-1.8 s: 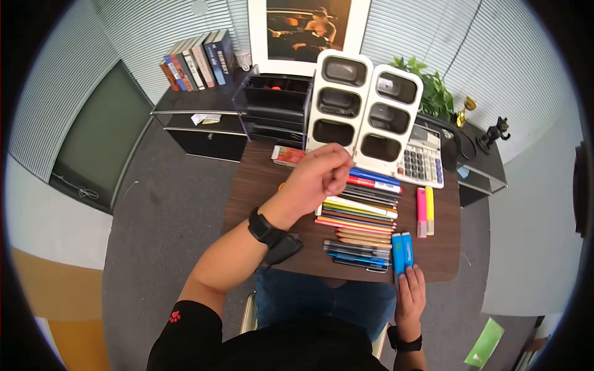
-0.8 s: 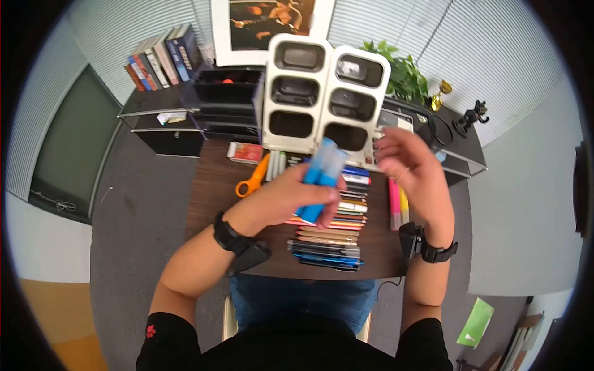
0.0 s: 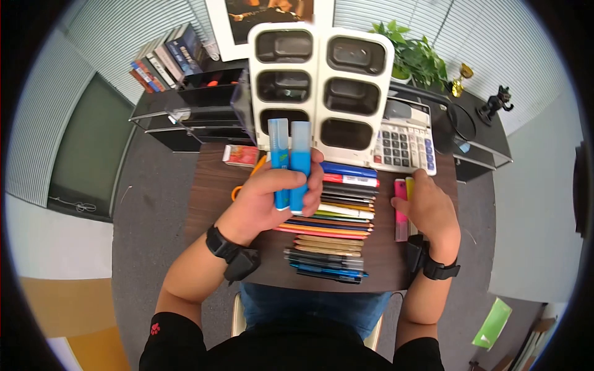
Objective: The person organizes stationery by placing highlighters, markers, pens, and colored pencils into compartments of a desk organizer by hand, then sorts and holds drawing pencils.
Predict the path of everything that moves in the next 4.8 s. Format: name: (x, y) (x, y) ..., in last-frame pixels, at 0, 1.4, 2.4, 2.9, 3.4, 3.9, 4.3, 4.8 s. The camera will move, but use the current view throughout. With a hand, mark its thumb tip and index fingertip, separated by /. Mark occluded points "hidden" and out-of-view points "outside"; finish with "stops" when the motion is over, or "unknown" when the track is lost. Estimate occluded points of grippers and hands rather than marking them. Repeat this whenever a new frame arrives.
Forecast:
blue highlighter: (300, 167) (365, 148) (341, 135) stops
blue highlighter: (279, 163) (303, 186) (376, 149) (358, 145) (354, 137) stops
pink highlighter: (401, 211) (401, 211) (401, 211) (401, 211) (401, 211) (401, 211) (401, 211) (401, 188)
left hand: (301, 172)/(319, 160) (326, 201)/(327, 202) (321, 188)/(332, 162) (323, 174)/(322, 141) (325, 178)/(332, 147) (314, 172)/(325, 160) (318, 182)/(327, 176) (319, 186)/(327, 181)
right hand: (399, 201)/(417, 185) (379, 170)/(383, 148) (387, 168)/(396, 144) (364, 172)/(370, 146) (363, 174)/(366, 145) (408, 184)/(425, 188) (401, 200)/(414, 191) (402, 194)/(409, 186)

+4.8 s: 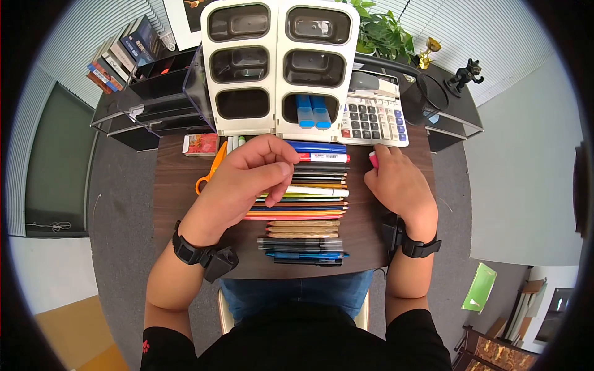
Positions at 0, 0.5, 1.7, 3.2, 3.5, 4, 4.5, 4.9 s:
pink highlighter: (374, 161) (369, 168) (376, 167) (298, 167) (321, 152) (317, 116) (308, 109) (303, 107)
left hand: (286, 167)/(294, 161) (284, 169)/(292, 165) (281, 136)/(301, 140) (286, 158)/(298, 165) (286, 156)/(304, 155) (282, 151)/(289, 126) (282, 155)/(287, 125) (265, 140)/(274, 120)
right hand: (375, 168)/(382, 159) (376, 176)/(378, 161) (363, 143)/(359, 120) (325, 213)/(322, 176) (327, 186)/(325, 159) (325, 142)/(325, 119) (315, 136)/(316, 106) (342, 135)/(342, 119)

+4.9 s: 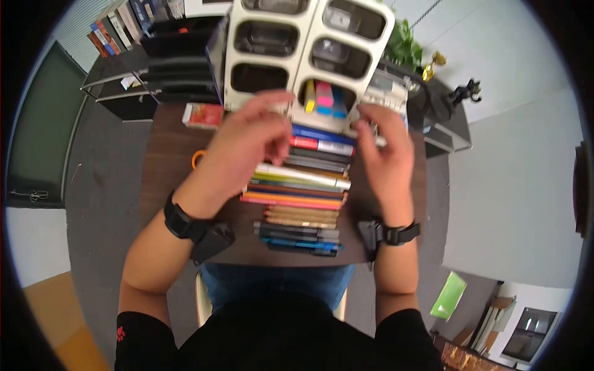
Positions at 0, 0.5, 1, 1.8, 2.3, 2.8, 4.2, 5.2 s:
blue pen: (301, 245) (301, 245) (301, 245) (344, 248) (277, 105) (277, 98) (324, 59) (324, 59)
black pen: (302, 250) (302, 250) (302, 250) (338, 233) (265, 110) (271, 103) (261, 104) (331, 46)
pair of gray pens with clear caps: (297, 232) (297, 232) (297, 232) (319, 218) (251, 102) (257, 116) (250, 115) (259, 117)
left hand: (285, 119)/(293, 101) (270, 105)/(287, 105) (263, 98)/(277, 101) (266, 99)/(286, 101) (261, 103)/(295, 108) (265, 100)/(293, 104) (255, 92)/(293, 97) (268, 106)/(293, 115)
right hand: (358, 128)/(361, 112) (333, 243)/(334, 225) (328, 258)/(325, 229) (346, 240)/(348, 217) (255, 163)/(287, 152) (300, 189)/(291, 172) (280, 180)/(270, 165) (350, 68)/(352, 52)

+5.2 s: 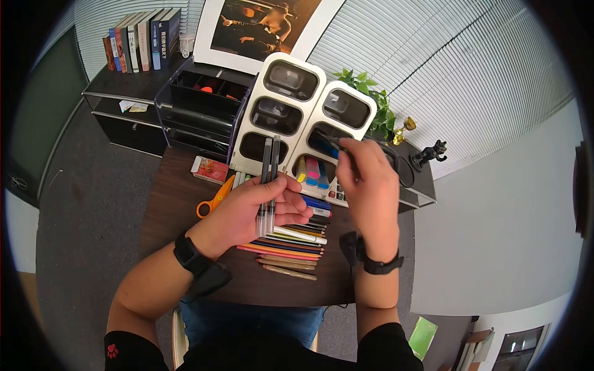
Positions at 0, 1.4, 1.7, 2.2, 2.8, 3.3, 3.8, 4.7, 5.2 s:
black pen: (332, 141) (318, 145) (313, 141) stops
pair of gray pens with clear caps: (268, 184) (270, 187) (269, 186) (266, 179) (266, 176) (328, 173) (356, 148) (333, 156) (331, 153)
left hand: (278, 177)/(296, 186) (281, 181)/(297, 190) (278, 178)/(295, 188) (271, 167)/(300, 177) (264, 159)/(294, 178) (249, 155)/(297, 188) (273, 169)/(295, 197) (276, 169)/(295, 198) (260, 159)/(283, 186)
right hand: (342, 157)/(345, 146) (315, 160)/(320, 143) (336, 167)/(341, 146) (281, 229)/(276, 200) (276, 232)/(271, 221) (353, 200)/(367, 181) (378, 161)/(386, 153) (335, 174)/(337, 150) (307, 280)/(303, 253)

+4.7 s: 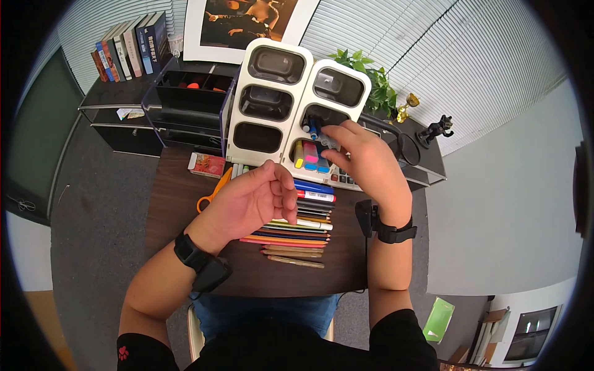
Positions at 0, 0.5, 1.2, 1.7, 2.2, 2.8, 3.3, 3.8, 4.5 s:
short wooden colored pencil: (293, 248) (293, 248) (290, 255) (294, 256) (294, 260) (254, 151) (347, 102) (323, 96) (321, 89)
short wooden colored pencils: (291, 253) (291, 253) (287, 260) (290, 260) (292, 265) (237, 163) (253, 180) (259, 184) (253, 175)
short wooden colored pencil: (296, 262) (296, 262) (288, 266) (291, 264) (293, 268) (229, 169) (248, 185) (255, 188) (246, 178)
left hand: (265, 158)/(287, 186) (247, 149)/(272, 174) (251, 154)/(273, 181) unknown
right hand: (330, 157)/(330, 131) (310, 269)/(304, 242) (309, 271)/(309, 257) (306, 274)/(307, 259) (308, 273)/(306, 260) (270, 192)/(276, 180) (357, 123)/(363, 101) (323, 105)/(328, 90) (279, 215)/(272, 198)

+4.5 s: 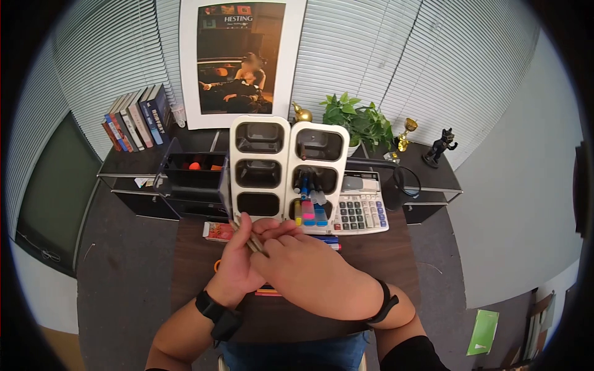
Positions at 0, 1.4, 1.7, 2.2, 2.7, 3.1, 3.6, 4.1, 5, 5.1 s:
short wooden colored pencils: (252, 240) (310, 155) (306, 153) (304, 148) (308, 152) stops
short wooden colored pencil: (248, 243) (259, 250) (259, 249) (258, 249) (253, 246) (324, 149) (308, 152) (306, 158) (301, 169) (301, 169)
left hand: (240, 214)/(275, 222) (249, 215)/(273, 239) (251, 214)/(273, 238) (251, 215)/(271, 238) (236, 210)/(270, 221) (250, 217)/(279, 237) (257, 220)/(275, 237) (252, 219)/(273, 236) (223, 202)/(249, 219) (218, 199)/(242, 215)
right hand: (279, 271)/(270, 258) (316, 168)/(312, 148) (313, 175)/(308, 154) (310, 172)/(306, 154) (274, 265)/(259, 247) (340, 165)/(340, 153) (313, 167)/(312, 153) (349, 166)/(351, 149) (317, 298)/(311, 283) (319, 292)/(314, 277)

